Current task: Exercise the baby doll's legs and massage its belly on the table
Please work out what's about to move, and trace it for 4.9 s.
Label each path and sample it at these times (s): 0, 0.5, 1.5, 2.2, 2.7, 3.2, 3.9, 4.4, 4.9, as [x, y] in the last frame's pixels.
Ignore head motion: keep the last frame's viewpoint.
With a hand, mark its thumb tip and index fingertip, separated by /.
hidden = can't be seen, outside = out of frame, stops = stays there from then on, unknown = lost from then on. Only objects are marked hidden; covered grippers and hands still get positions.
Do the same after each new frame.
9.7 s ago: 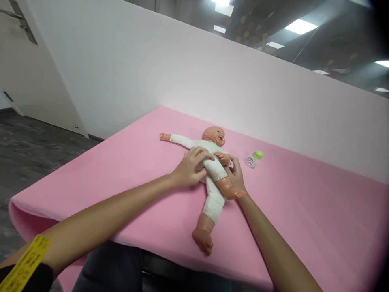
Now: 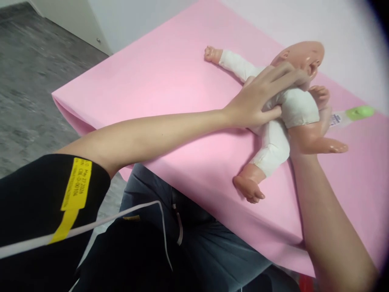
baby doll with white cloth body: [278, 93] [283, 88] [281, 86] [274, 83] [285, 79] [293, 71] [292, 72] [291, 77] [286, 76]
left hand: [277, 104]/[302, 90] [272, 106]/[302, 91] [270, 108]/[301, 93] [267, 100]/[291, 86] [273, 93]/[296, 77] [281, 86]/[306, 64] [284, 91]/[298, 65] [277, 99]/[294, 69] [275, 86]/[292, 75]

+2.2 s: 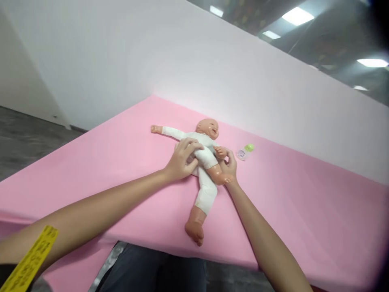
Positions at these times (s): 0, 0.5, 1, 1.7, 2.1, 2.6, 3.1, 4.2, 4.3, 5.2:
baby doll with white cloth body: [201, 146] [205, 143] [206, 140] [207, 140] [208, 142] [205, 142] stops
left hand: [198, 158]/[206, 150] [199, 154]/[206, 146] [202, 150]/[208, 140] [205, 152]/[206, 139] [204, 156]/[205, 141] [199, 150]/[205, 144] [194, 154]/[204, 148] [193, 156]/[204, 151] [192, 156]/[203, 152] [196, 152]/[207, 145]
right hand: [221, 154]/[223, 150] [220, 152]/[222, 145] [224, 149]/[225, 141] [222, 151]/[223, 142] [222, 152]/[222, 143] [221, 152]/[219, 145] [218, 155]/[216, 149] unknown

